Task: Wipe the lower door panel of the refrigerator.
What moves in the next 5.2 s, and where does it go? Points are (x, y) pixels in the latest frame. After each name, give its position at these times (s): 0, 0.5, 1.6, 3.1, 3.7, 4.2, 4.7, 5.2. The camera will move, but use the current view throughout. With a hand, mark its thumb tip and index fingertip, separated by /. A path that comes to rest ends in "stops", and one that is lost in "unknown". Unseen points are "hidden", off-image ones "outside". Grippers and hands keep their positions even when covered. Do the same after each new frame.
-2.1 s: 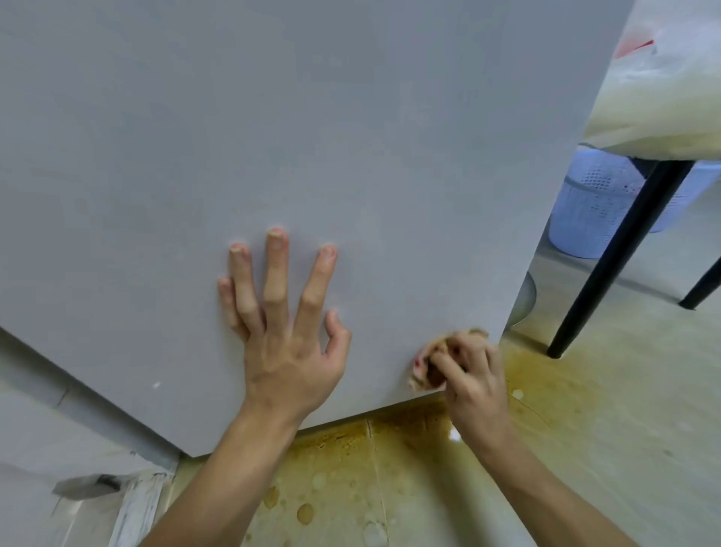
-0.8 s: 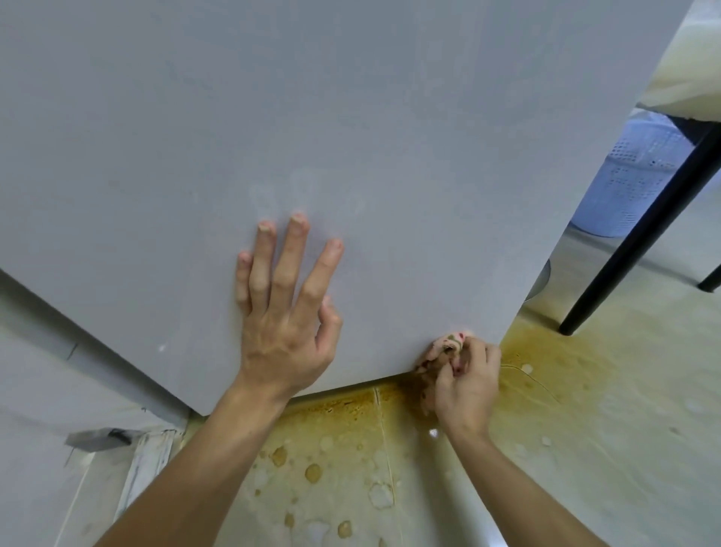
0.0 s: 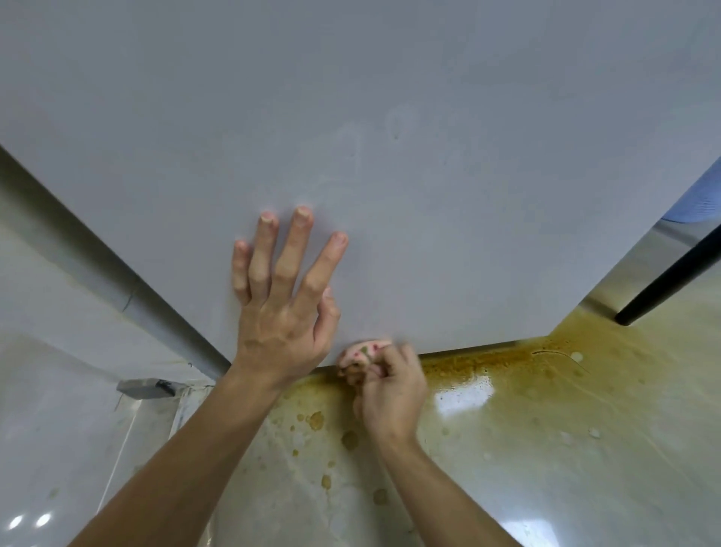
pink leaf-patterned rag: (360, 361) (498, 164) (270, 289) (253, 327) (275, 322) outside (105, 199) (187, 285)
left hand: (316, 277)/(328, 226) (309, 275)/(298, 219) (260, 283)/(194, 213) (108, 267)/(41, 180) (145, 264)/(59, 182) (154, 257)/(44, 182) (107, 256)/(67, 179) (48, 162)/(166, 217)
right hand: (380, 371)/(365, 364) (522, 188)/(524, 162) (312, 275)/(292, 274) (275, 309)/(269, 314) (296, 305)/(286, 312) (511, 24)/outside (176, 200)/(128, 167) (250, 167)/(228, 180)

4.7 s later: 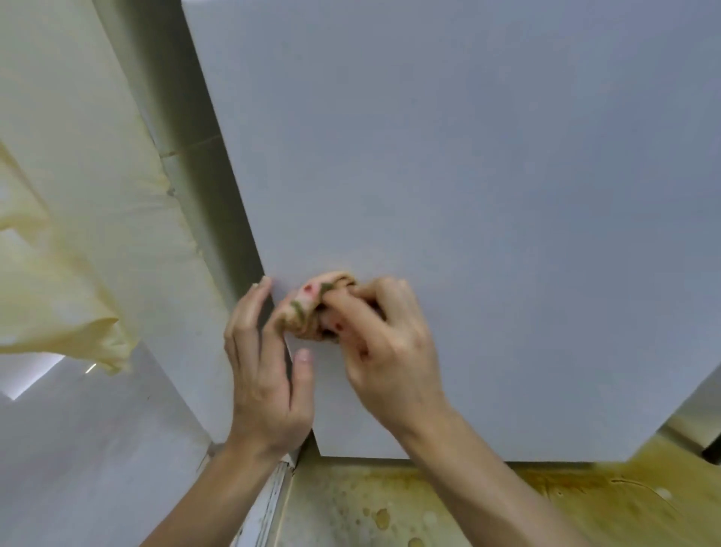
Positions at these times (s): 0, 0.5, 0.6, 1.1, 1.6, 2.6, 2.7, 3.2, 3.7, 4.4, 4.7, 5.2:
pink leaf-patterned rag: (315, 307) (409, 376) (408, 366) (401, 396) (368, 416) (381, 416) (364, 382) (397, 369) (409, 373) (400, 375) (396, 353) (384, 356)
left hand: (299, 342)/(287, 290) (374, 310)/(386, 331) (361, 297)/(367, 328) (375, 311)/(389, 333) (364, 322)/(340, 367) (371, 330)/(402, 336) (359, 310)/(391, 309) (358, 314)/(381, 321) (368, 347)/(369, 311) (357, 313)/(346, 302) (362, 292)/(342, 300) (365, 325)/(406, 309)
right hand: (353, 310)/(336, 290) (452, 315)/(434, 318) (504, 277)/(475, 303) (488, 293)/(440, 318) (417, 363)/(417, 393) (489, 293)/(485, 395) (475, 316)/(453, 425) (425, 346)/(421, 359) (449, 353)/(453, 324) (432, 337)/(437, 334) (415, 320)/(414, 334) (409, 349)/(410, 343)

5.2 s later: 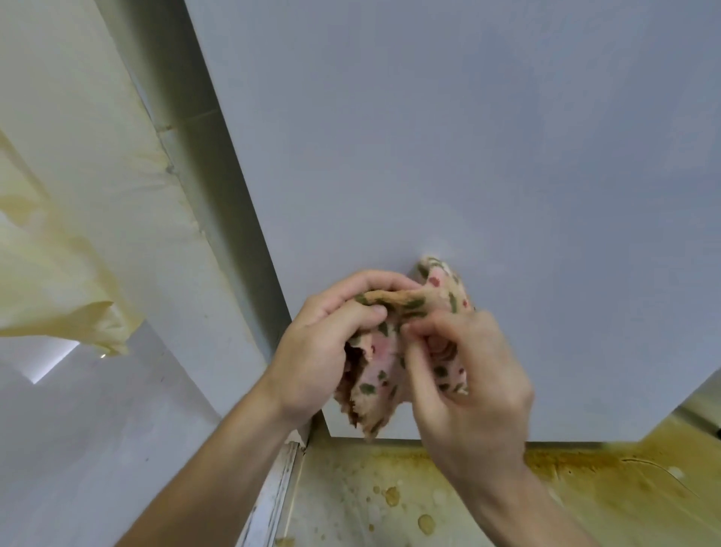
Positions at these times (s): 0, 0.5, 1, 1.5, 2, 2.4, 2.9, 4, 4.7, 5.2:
pink leaf-patterned rag: (394, 338) (378, 298) (333, 214) (427, 350) (547, 110) (525, 331) (710, 107) (671, 328) outside (718, 329)
left hand: (374, 307)/(417, 289) (309, 268)/(311, 246) (257, 270)/(248, 222) (327, 286)/(292, 232) (372, 293)/(349, 233) (429, 287)/(416, 222) (461, 277)/(465, 214) (461, 282)/(473, 218) stops
right hand: (420, 331)/(421, 324) (374, 303)/(372, 275) (307, 247)/(310, 185) (405, 370)/(405, 332) (467, 158)/(543, 61) (490, 352)/(501, 310) (620, 152)/outside (624, 350)/(660, 304) outside (673, 348)/outside

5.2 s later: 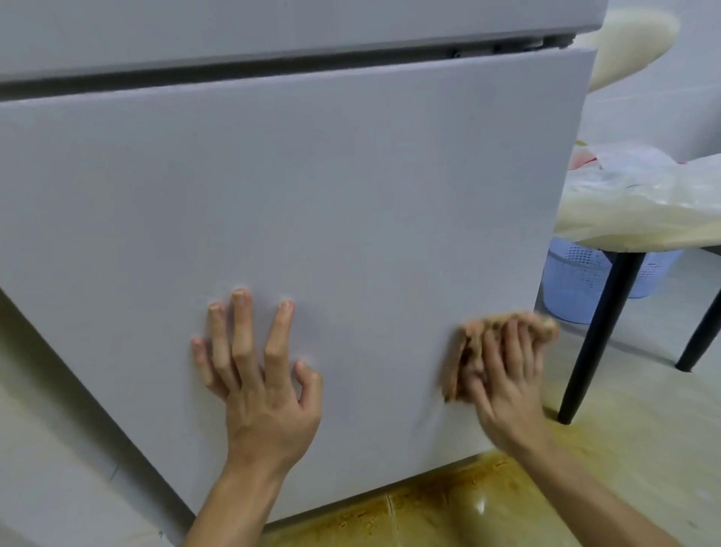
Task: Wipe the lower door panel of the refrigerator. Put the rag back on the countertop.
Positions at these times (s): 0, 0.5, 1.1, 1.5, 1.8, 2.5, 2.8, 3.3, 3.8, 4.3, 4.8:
pink leaf-patterned rag: (493, 346) (470, 392) (380, 313) (385, 411) (301, 285) (301, 430) (316, 412) (226, 390) (250, 482) outside hidden
left hand: (291, 355)/(276, 298) (290, 355)/(275, 298) (271, 363)/(249, 314) (242, 377)/(214, 325) (222, 379)/(177, 329) (190, 396)/(134, 345) (179, 397)/(118, 349) (160, 416)/(138, 371) (214, 484)/(238, 468) outside unknown
right hand: (472, 367)/(495, 321) (454, 411)/(479, 374) (352, 336)/(355, 293) (375, 435)/(356, 403) (270, 316)/(262, 265) (312, 447)/(269, 425) (309, 432)/(282, 405) (223, 412)/(185, 389) (271, 460)/(267, 446) (283, 545)/outside unknown

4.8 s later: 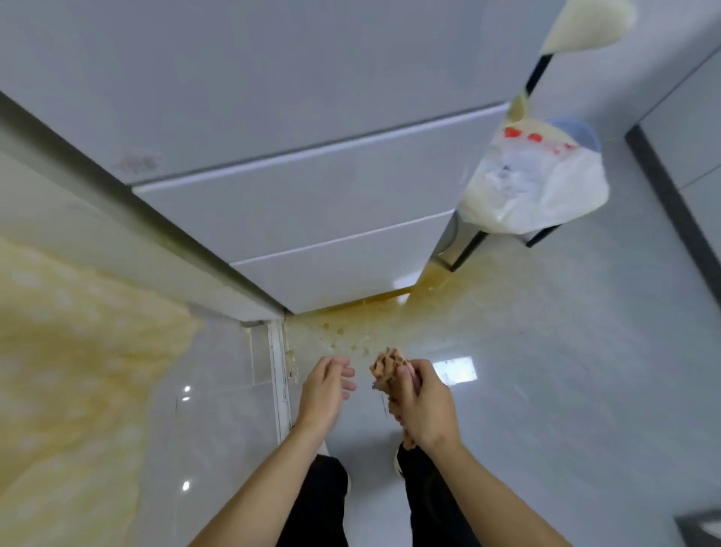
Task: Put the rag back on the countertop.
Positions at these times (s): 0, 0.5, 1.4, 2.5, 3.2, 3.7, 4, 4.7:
pink leaf-patterned rag: (390, 378) (461, 420) (717, 446) outside outside outside outside outside
left hand: (336, 364)/(351, 366) (365, 363)/(382, 373) (583, 332)/(594, 343) outside outside outside outside outside
right hand: (402, 366)/(398, 378) (494, 407)/(482, 412) outside outside outside outside outside outside

